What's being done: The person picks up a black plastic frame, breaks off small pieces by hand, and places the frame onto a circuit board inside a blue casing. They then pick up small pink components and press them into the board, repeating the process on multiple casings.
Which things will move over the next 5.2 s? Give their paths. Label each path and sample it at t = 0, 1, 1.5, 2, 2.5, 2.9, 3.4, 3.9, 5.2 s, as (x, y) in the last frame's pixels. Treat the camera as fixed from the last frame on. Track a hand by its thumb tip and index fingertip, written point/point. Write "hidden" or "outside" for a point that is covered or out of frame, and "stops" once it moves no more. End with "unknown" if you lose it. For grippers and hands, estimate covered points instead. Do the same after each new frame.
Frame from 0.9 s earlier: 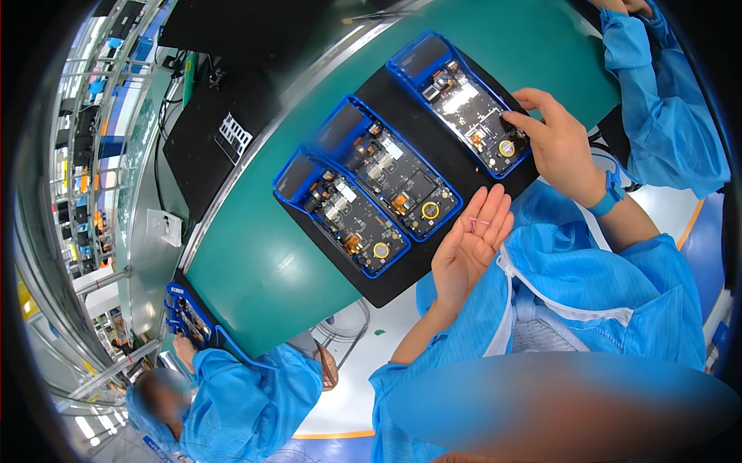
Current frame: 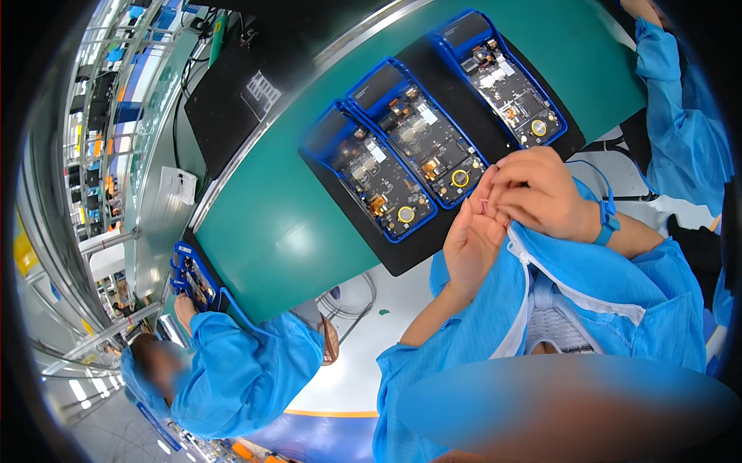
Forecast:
small pink component: (485, 204) (467, 144) (465, 141) (465, 142) (465, 141) hidden hidden hidden hidden
left hand: (465, 199)/(494, 168) (467, 214)/(490, 188) stops
right hand: (508, 207)/(510, 198) (478, 145)/(483, 144) (476, 142)/(477, 139) (474, 145)/(478, 143) (476, 142)/(478, 141) (474, 142)/(478, 140) (476, 143)/(477, 138) (492, 162)/(473, 142) (497, 164)/(472, 140)

